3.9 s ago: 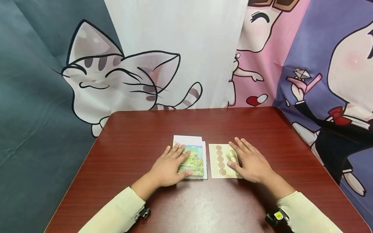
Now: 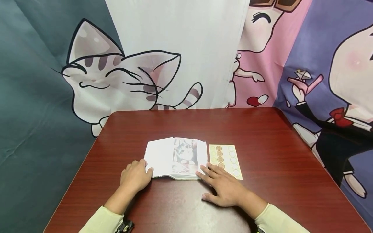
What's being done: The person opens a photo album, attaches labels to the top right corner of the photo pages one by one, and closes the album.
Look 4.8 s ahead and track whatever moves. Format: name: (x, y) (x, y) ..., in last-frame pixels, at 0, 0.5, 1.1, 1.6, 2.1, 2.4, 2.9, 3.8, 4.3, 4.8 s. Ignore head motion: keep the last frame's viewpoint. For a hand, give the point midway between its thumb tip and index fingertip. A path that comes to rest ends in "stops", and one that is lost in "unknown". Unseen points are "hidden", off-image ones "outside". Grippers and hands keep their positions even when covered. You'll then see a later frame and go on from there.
left hand: (147, 169) (165, 164) (186, 169) (195, 173) (208, 181) (213, 183) (216, 179) (214, 169) (216, 170) (220, 175)
right hand: (199, 185) (199, 185) (210, 176) (219, 170) (223, 170) (224, 170) (224, 170) (226, 168) (226, 169) (224, 172)

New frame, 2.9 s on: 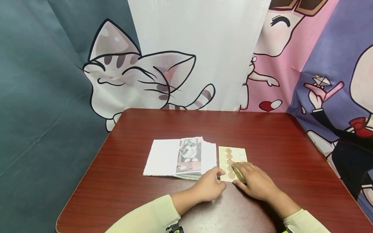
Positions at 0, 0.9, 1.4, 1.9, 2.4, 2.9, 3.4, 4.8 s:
left hand: (225, 181) (223, 170) (225, 172) (229, 178) stops

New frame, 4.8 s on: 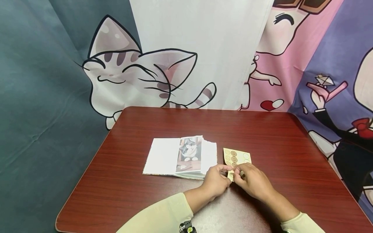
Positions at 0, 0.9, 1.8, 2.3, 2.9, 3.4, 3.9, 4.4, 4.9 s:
small round gold label: (232, 172) (232, 172) (233, 171) (234, 168) (232, 166) (228, 161) (223, 155) (217, 150) (211, 146)
left hand: (231, 178) (230, 180) (231, 184) (208, 170) (204, 178) (204, 183) unknown
right hand: (237, 176) (238, 175) (238, 173) (240, 170) (239, 168) (233, 163) (227, 156) (220, 150) (215, 145)

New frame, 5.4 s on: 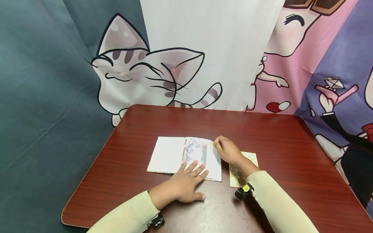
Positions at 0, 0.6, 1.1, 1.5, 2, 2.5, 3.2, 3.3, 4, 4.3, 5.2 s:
small round gold label: (213, 144) (208, 142) (205, 142) (204, 143) (204, 144) hidden hidden hidden (203, 143) (203, 143) (196, 132)
right hand: (215, 144) (211, 141) (208, 141) (208, 142) (206, 140) (204, 146) (206, 150) (207, 150) (209, 160) (208, 166) (205, 176)

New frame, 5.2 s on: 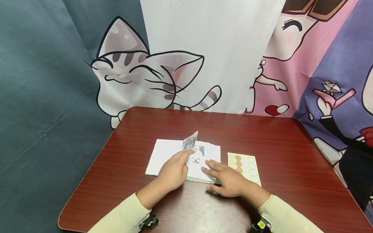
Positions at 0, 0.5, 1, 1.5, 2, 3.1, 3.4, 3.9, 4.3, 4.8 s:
left hand: (188, 159) (171, 156) (162, 162) (164, 166) (186, 166) (214, 178) (219, 181) (228, 187) (231, 184) (231, 180)
right hand: (204, 179) (204, 179) (205, 179) (205, 179) (207, 178) (233, 177) (238, 176) (241, 179) stops

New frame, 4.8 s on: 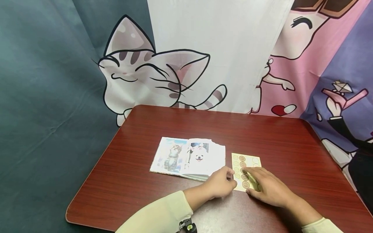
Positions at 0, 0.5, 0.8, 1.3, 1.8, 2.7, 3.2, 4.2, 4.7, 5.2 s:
left hand: (236, 180) (236, 176) (238, 177) (238, 178) (239, 179) (241, 179) stops

